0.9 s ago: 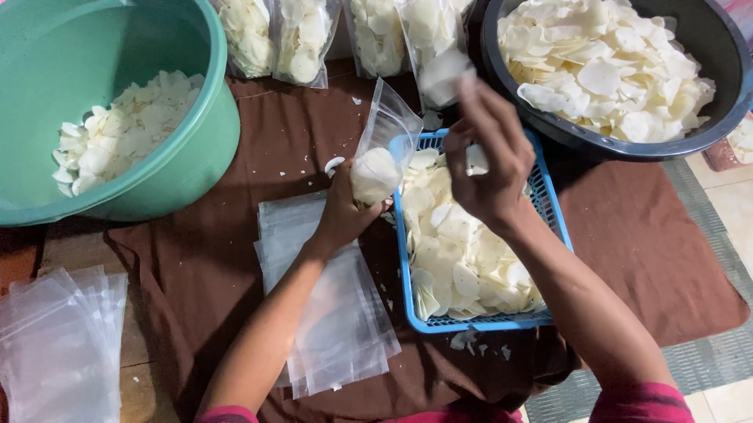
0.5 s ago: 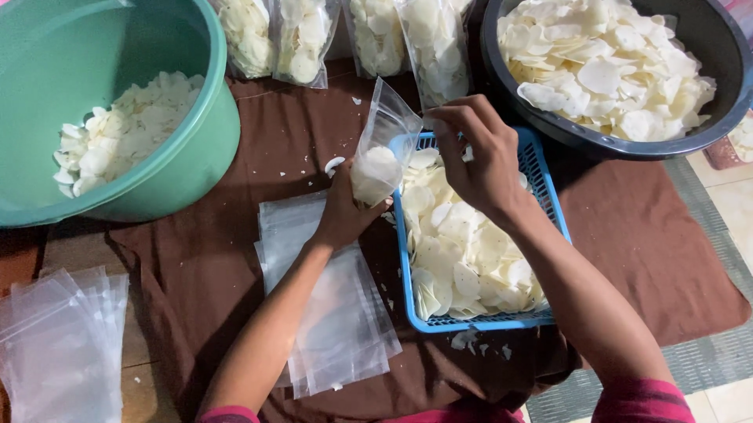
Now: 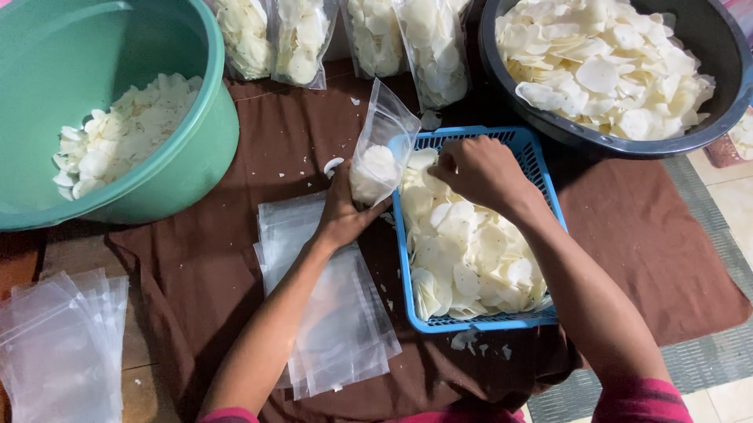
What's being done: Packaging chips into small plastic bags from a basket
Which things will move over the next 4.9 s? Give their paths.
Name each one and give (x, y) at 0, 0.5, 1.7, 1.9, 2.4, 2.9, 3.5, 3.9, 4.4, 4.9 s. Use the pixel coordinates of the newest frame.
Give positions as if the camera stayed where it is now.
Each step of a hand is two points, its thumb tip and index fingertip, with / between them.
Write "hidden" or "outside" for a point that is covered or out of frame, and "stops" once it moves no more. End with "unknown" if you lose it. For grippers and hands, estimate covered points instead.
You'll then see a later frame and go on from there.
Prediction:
right hand: (440, 171)/(450, 172) (419, 143)/(434, 140) (443, 133)/(453, 138) (455, 176)/(480, 158) (475, 172)/(475, 148) (448, 152)/(446, 154) (432, 133)/(444, 146) (433, 134)/(434, 148) (433, 165)/(441, 167) (429, 135)/(432, 136)

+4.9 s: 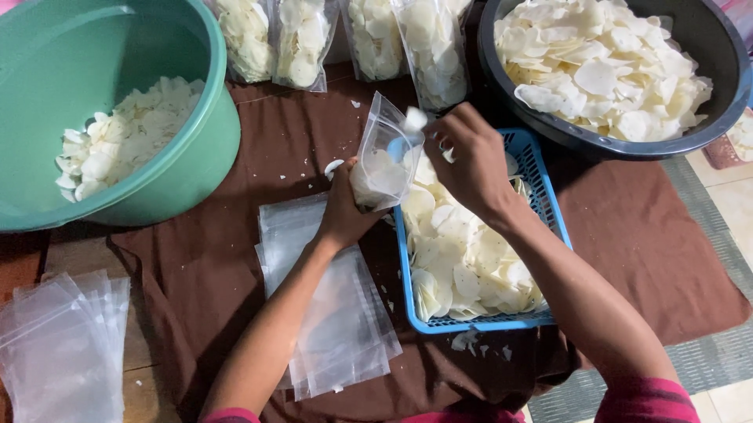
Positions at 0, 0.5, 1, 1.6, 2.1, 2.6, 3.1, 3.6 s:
large round white chip: hidden hidden hidden (433, 114) (380, 168) (378, 169) (378, 171) hidden
round white chip: hidden hidden hidden hidden hidden hidden (419, 125) (384, 167)
right hand: (427, 136)/(430, 137) (430, 127)/(422, 119) (423, 184)/(436, 187) (447, 134)/(457, 146) (429, 135)/(440, 168) (427, 185)/(440, 189) (431, 143)/(443, 151) (441, 132)/(448, 151)

